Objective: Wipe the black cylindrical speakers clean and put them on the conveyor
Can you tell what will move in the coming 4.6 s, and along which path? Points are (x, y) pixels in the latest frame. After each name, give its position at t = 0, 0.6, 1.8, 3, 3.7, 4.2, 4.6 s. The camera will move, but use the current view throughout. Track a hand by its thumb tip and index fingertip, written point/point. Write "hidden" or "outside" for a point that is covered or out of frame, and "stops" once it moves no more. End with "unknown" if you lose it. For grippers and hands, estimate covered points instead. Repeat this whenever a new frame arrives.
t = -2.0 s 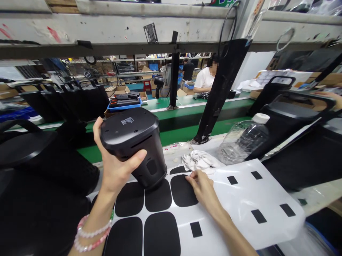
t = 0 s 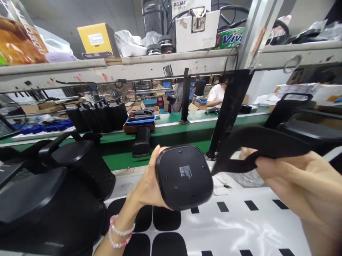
black adhesive pad with cutout: (229, 183) (214, 180) (196, 181) stops
left hand: (180, 212)/(154, 147) (181, 216)/(163, 150) (184, 213)/(165, 150) (182, 211)/(163, 149) (184, 222)/(164, 150) (185, 218)/(165, 150) (184, 216)/(164, 151)

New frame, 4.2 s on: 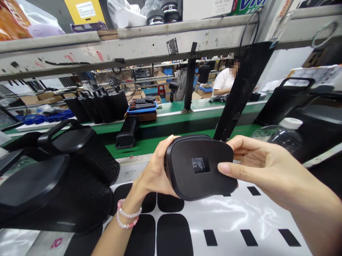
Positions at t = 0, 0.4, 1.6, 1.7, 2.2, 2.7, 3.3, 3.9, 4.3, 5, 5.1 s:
black cylindrical speaker with handle: (190, 166) (191, 166) (142, 142) (147, 138) (177, 130) (179, 132) (180, 134) (202, 137) (193, 139) (175, 131) (176, 123)
left hand: (191, 203)/(171, 137) (189, 201)/(170, 138) (100, 149)/(111, 128) (110, 141)/(113, 125) (120, 129)/(137, 130) (120, 125)/(136, 123) (125, 125)/(137, 125) (127, 130)/(147, 128) (117, 129)/(141, 125) (112, 155)/(124, 124) (108, 145)/(131, 124)
right hand: (217, 171)/(223, 159) (216, 168)/(221, 159) (190, 143)/(183, 152) (186, 137)/(191, 149) (233, 103)/(227, 104) (240, 101)/(227, 108) (215, 109)/(216, 117) (249, 105)/(234, 120) (278, 115)/(253, 133) (231, 120)/(225, 101) (234, 120)/(234, 95)

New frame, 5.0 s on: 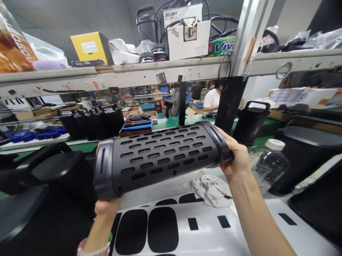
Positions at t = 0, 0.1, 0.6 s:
black cylindrical speaker with handle: (163, 156) (163, 148) (168, 155)
left hand: (93, 189)/(113, 148) (89, 177)/(119, 147) (108, 155)/(125, 151)
right hand: (217, 144)/(210, 125) (219, 145)/(217, 120) (213, 140)/(211, 124)

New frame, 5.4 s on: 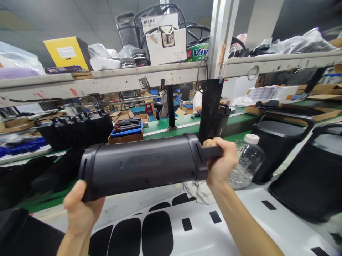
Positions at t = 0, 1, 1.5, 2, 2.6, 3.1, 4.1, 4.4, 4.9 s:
black cylindrical speaker with handle: (145, 166) (147, 168) (148, 168) (144, 164) (172, 195) (163, 189) (152, 190) (166, 194) (191, 204)
right hand: (217, 139)/(218, 155) (222, 129)/(214, 134) (224, 134)/(215, 150) (194, 130)/(200, 144) (177, 165)/(168, 155) (201, 135)/(189, 136) (157, 197)/(155, 165) (185, 139)/(174, 133) (206, 128)/(191, 144)

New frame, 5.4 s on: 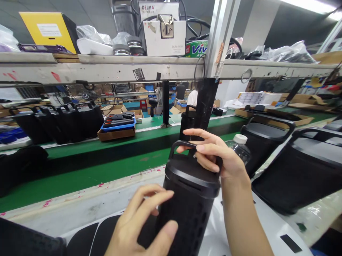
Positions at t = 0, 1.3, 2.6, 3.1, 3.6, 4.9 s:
black cylindrical speaker with handle: (187, 206) (132, 209) (132, 209) (132, 209) (150, 179) hidden
white wiping cloth: hidden (202, 177) (255, 136) (244, 173) (230, 178) (147, 156)
clear plastic bottle with white cap: (237, 151) (237, 151) (237, 166) (215, 162) (216, 148) (203, 158)
left hand: (165, 211)/(165, 186) outside/(166, 231) outside unknown
right hand: (197, 149)/(185, 134) (204, 166)/(201, 175) (242, 143)/(234, 136) (251, 155)/(240, 154) (237, 153)/(231, 153) (147, 139)/(140, 148)

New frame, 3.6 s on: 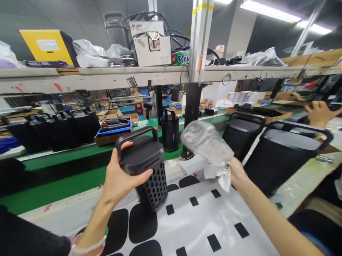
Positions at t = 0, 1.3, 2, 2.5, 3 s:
black cylindrical speaker with handle: (146, 172) hidden (155, 171) (155, 171) (157, 166)
white wiping cloth: (219, 169) (141, 151) (132, 151) (132, 153) (168, 109)
clear plastic bottle with white cap: (206, 144) (189, 149) stops
right hand: (222, 146)/(217, 146) (142, 137)/(137, 145) (133, 135)/(139, 139) (132, 139)/(134, 141) (178, 94)/(174, 101)

